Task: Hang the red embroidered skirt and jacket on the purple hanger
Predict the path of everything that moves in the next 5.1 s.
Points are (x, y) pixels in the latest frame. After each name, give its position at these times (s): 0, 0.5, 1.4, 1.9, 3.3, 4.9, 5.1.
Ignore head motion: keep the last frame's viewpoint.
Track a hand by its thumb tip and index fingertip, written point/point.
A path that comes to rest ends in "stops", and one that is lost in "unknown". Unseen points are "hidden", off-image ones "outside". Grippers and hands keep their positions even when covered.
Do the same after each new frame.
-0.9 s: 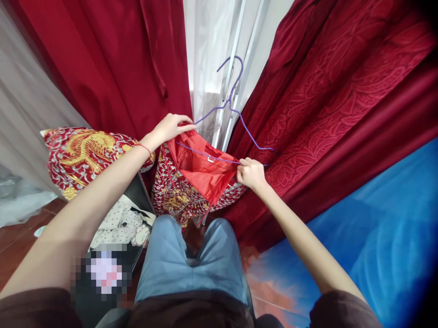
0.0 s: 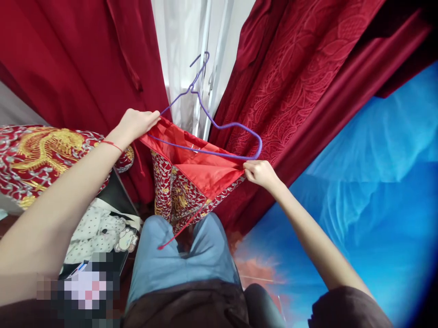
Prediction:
red embroidered skirt: (190, 180) (195, 179) (194, 176) (194, 174) (195, 167) stops
purple hanger: (195, 117) (197, 123) (202, 119) (204, 116) stops
left hand: (159, 118)/(157, 122) (159, 119)/(159, 121) (168, 128)/(169, 124) (170, 128)/(171, 126) (170, 128)/(164, 121) (173, 137)/(169, 139) (169, 122)/(170, 128)
right hand: (247, 169)/(250, 176) (261, 158)/(267, 169) (237, 124)/(235, 131) (215, 146)/(211, 124) (176, 115)/(175, 116) (181, 175)/(182, 179) (184, 174)/(183, 176)

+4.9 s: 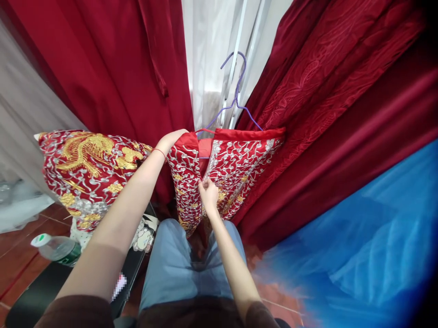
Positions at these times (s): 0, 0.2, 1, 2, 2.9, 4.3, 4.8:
left hand: (193, 142)/(190, 144) (191, 127)/(191, 133) (192, 123)/(194, 137) (161, 129)/(161, 127) (195, 187)/(194, 185) (199, 169)/(193, 173) (163, 140)/(160, 140)
right hand: (200, 181)/(200, 185) (202, 180)/(201, 182) (201, 181)/(203, 186) (196, 183)/(197, 187) (195, 181)/(196, 189) (200, 160)/(198, 165) (199, 158)/(199, 165)

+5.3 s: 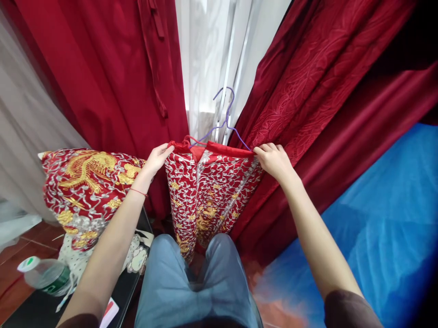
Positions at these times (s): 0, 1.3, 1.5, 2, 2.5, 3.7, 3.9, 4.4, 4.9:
left hand: (175, 146)/(177, 147) (171, 145)/(171, 156) (172, 145)/(172, 156) (176, 156)/(175, 153) (194, 179)/(190, 180) (176, 114)/(179, 113) (177, 133)/(181, 127) (196, 178)/(193, 181) (194, 177)/(192, 180)
right hand: (256, 154)/(253, 153) (196, 171)/(191, 167) (197, 169)/(193, 167) (196, 171)/(192, 166) (194, 173)/(192, 173) (201, 176)/(197, 176) (200, 176)/(197, 176) (198, 174)/(197, 174) (197, 174)/(195, 173)

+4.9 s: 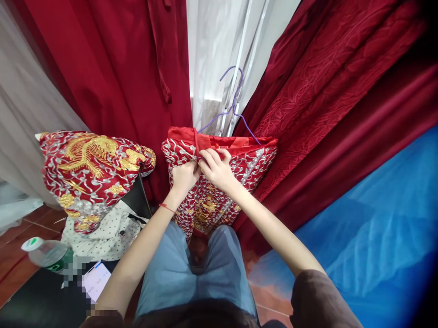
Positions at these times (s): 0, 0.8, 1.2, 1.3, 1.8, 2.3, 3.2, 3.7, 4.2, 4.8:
red embroidered skirt: (214, 182) (215, 181) (212, 178) (212, 176) (214, 178) (214, 174) (218, 181) (219, 180) (219, 178) (222, 176)
left hand: (199, 166)/(195, 170) (202, 169)/(199, 175) (178, 138)/(174, 135) (181, 120)/(177, 122) (188, 117)/(181, 125) (178, 112)/(178, 120) (200, 142)/(201, 141) (192, 193)/(197, 193) (184, 193)/(185, 193) (188, 173)/(184, 170)
right hand: (202, 163)/(200, 162) (202, 139)/(198, 135) (252, 143)/(254, 134) (260, 150)/(261, 142) (262, 157)/(257, 157) (261, 142)/(252, 145) (206, 156)/(207, 145) (200, 180)/(198, 176) (198, 179)/(198, 179) (196, 181)/(196, 185)

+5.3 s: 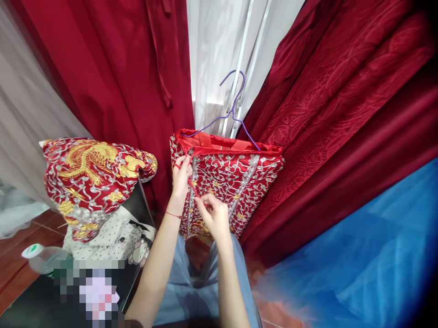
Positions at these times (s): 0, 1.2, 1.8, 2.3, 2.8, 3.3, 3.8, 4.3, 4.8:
left hand: (192, 156)/(189, 160) (194, 173)/(192, 178) (199, 177)/(196, 179) (201, 180)/(198, 180) (197, 183)/(195, 187) (205, 184)/(199, 187) (180, 168)/(183, 183) (196, 168)/(195, 167) (180, 152)/(181, 155)
right hand: (196, 196)/(198, 203) (191, 170)/(192, 173) (195, 172)/(199, 173) (191, 176)/(194, 174) (197, 181)/(191, 184) (198, 185)/(197, 184) (240, 168)/(238, 170) (196, 169)/(190, 160) (221, 150)/(216, 154)

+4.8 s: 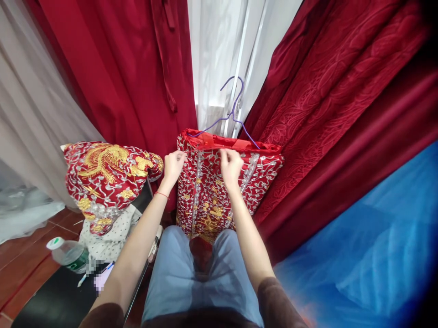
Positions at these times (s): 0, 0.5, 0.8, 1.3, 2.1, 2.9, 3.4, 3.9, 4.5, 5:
left hand: (185, 153)/(186, 156) (197, 151)/(196, 149) (189, 150)/(190, 152) (182, 145)/(184, 146) (206, 168)/(203, 168) (188, 144)/(188, 150) (189, 131)/(188, 136) (186, 138)/(185, 144) (183, 141)/(181, 145) (184, 139)/(189, 147)
right hand: (223, 150)/(219, 154) (199, 155)/(202, 152) (194, 150)/(195, 151) (213, 147)/(209, 154) (203, 159)/(196, 159) (205, 151)/(203, 152) (215, 141)/(212, 140) (212, 146)/(209, 149) (204, 145)/(203, 147) (206, 141)/(206, 144)

